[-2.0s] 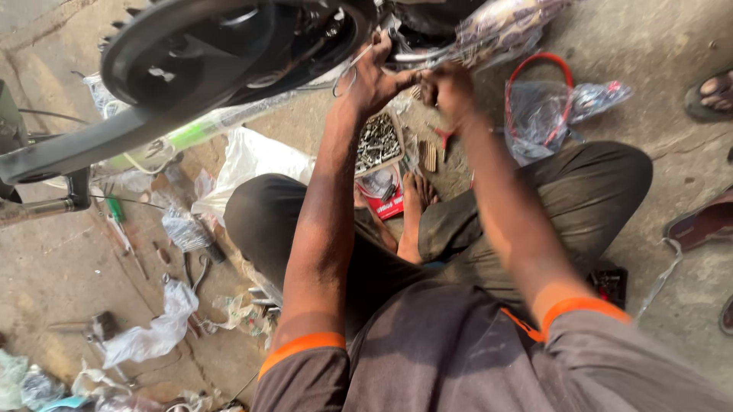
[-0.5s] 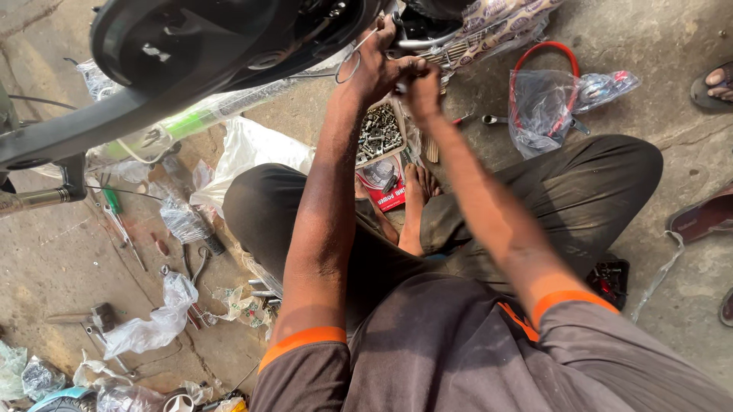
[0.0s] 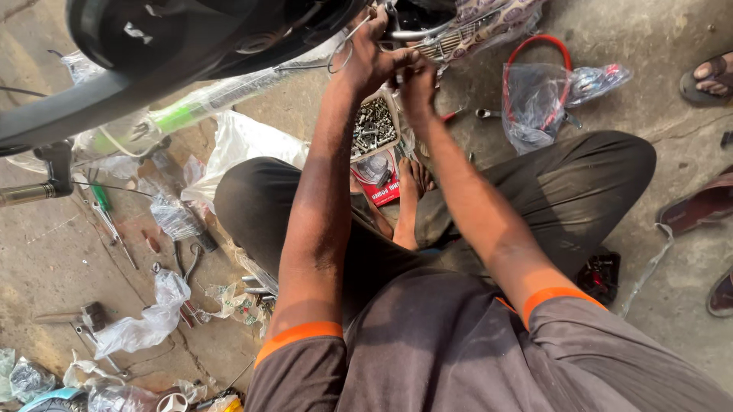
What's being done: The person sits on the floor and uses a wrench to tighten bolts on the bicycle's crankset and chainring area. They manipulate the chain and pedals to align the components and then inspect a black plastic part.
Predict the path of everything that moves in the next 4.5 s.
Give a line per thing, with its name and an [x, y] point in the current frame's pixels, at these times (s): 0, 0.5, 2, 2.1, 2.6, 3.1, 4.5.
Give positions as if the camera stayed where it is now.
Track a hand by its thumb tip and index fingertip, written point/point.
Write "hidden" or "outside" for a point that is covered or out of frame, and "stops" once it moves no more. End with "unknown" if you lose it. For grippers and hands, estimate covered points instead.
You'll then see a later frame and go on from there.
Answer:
small silver wrench: [403, 71] [428, 64] hidden hidden [422, 62] [449, 85] hidden
left hand: [415, 57]/[388, 27] [417, 59]/[385, 22] [412, 62]/[384, 25] [413, 58]/[386, 23] [414, 59]/[390, 24] [409, 53]/[394, 24] [407, 61]/[379, 40]
right hand: [412, 53]/[396, 64] [411, 60]/[406, 58] [386, 71]/[379, 73] [385, 69]/[381, 75] [416, 54]/[403, 28] [435, 96]/[436, 93] [560, 57]/[551, 80]

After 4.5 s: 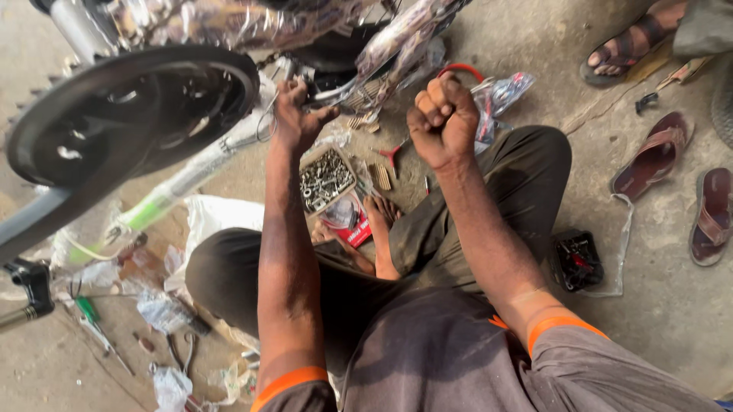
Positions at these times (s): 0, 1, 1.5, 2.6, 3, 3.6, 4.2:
small silver wrench: hidden [613, 15] [379, 160] [363, 125] [358, 113] [355, 115] [353, 117]
left hand: [339, 112]/[312, 101] [327, 107]/[304, 93] [336, 112]/[313, 94] [337, 114]/[312, 84] [344, 114]/[316, 89] [345, 109]/[317, 89] [345, 113]/[315, 96]
right hand: [452, 80]/[454, 99] [647, 23]/[639, 13] [360, 138]/[355, 128] [327, 122]/[324, 132] [349, 105]/[342, 111] [332, 121]/[326, 126] [345, 104]/[333, 95]

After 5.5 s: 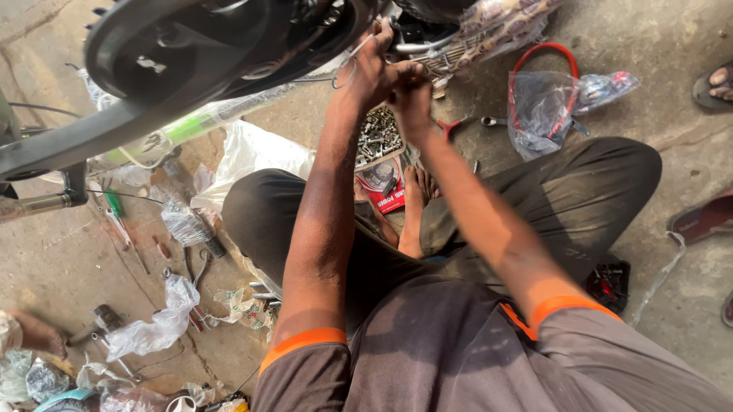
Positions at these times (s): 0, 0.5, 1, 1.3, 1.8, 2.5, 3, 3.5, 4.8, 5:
left hand: [421, 65]/[389, 23] [420, 70]/[390, 36] [423, 71]/[396, 39] [419, 61]/[403, 45] [421, 65]/[405, 40] [423, 66]/[401, 48] [422, 74]/[394, 50] [423, 72]/[395, 43] stops
right hand: [394, 81]/[392, 81] [420, 64]/[408, 73] [425, 65]/[412, 54] [422, 63]/[410, 60] [404, 65]/[398, 71] [428, 56]/[419, 56] [423, 49]/[408, 43] [410, 77]/[404, 81] [406, 74]/[397, 81] [401, 81]/[389, 84]

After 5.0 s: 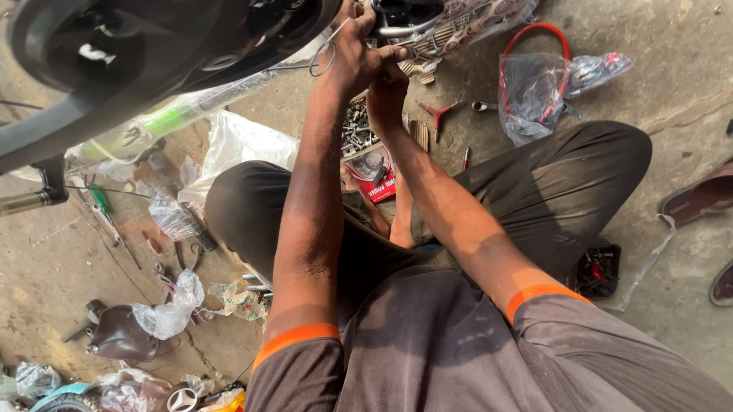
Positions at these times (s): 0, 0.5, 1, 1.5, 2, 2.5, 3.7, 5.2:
left hand: [407, 58]/[379, 24] [404, 56]/[371, 19] [406, 59]/[376, 18] [411, 57]/[380, 21] [411, 59]/[386, 30] [407, 61]/[386, 25] [412, 54]/[379, 9] [354, 107]/[325, 84]
right hand: [388, 66]/[376, 69] [415, 44]/[413, 49] [379, 69]/[370, 79] [415, 48]/[414, 53] [376, 67]/[370, 73] [408, 39]/[395, 31] [385, 67]/[381, 76] [456, 68]/[453, 68]

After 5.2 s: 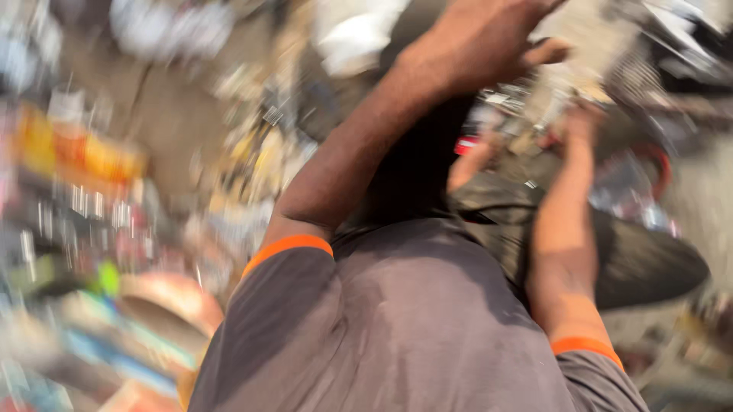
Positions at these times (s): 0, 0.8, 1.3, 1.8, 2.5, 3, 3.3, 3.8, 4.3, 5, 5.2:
pair of black plastic pedals: hidden [330, 189] [318, 180] [486, 78] [475, 121] [468, 136] [534, 101] [507, 115] [495, 117] [462, 73] [486, 96]
clear plastic pedal bag: hidden [321, 184] [311, 174] [486, 51] [474, 98] [470, 118] [554, 82] [528, 104] [512, 90] [463, 115] [492, 146]
left hand: [559, 52]/[554, 8] [315, 197]/[306, 212] [310, 176]/[307, 182] [457, 98]/[451, 102] [466, 72]/[440, 93] [481, 57]/[465, 64] [488, 74]/[485, 58] [494, 134]/[498, 90] [490, 121]/[498, 77] [460, 54]/[449, 30] [484, 84]/[477, 55]
right hand: [570, 104]/[565, 104] [539, 69]/[537, 61] [519, 79]/[518, 75] [464, 91]/[494, 17] [476, 116]/[481, 89] [484, 134]/[484, 104] [547, 100]/[565, 72] [570, 136]/[599, 71] [548, 142]/[601, 56] [485, 181]/[487, 188] [518, 180]/[538, 164]

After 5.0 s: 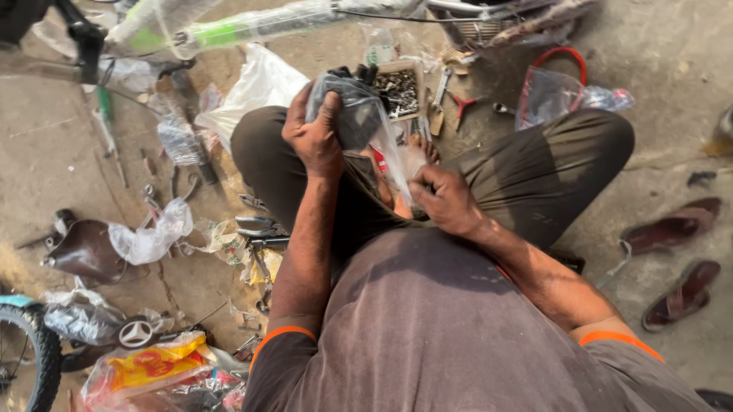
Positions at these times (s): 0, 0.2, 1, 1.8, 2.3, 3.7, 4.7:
pair of black plastic pedals: [349, 109] [376, 119] [436, 134] [453, 113] [488, 116] [427, 159] [434, 109]
clear plastic pedal bag: [376, 135] [412, 150] [361, 140] [414, 160] stops
black bicycle crankset: outside outside outside outside outside hidden [397, 16]
left hand: [337, 98]/[323, 81] [367, 112]/[354, 91] [312, 134]/[303, 128] [385, 34]/[379, 16] [421, 42]/[403, 48] [420, 178]/[412, 123] [413, 71]/[427, 78]
right hand: [412, 184]/[417, 189] [438, 173]/[446, 154] [456, 118]/[448, 107] [479, 102]/[476, 97] [514, 112]/[508, 102] [428, 187]/[443, 145] [440, 112]/[435, 94]

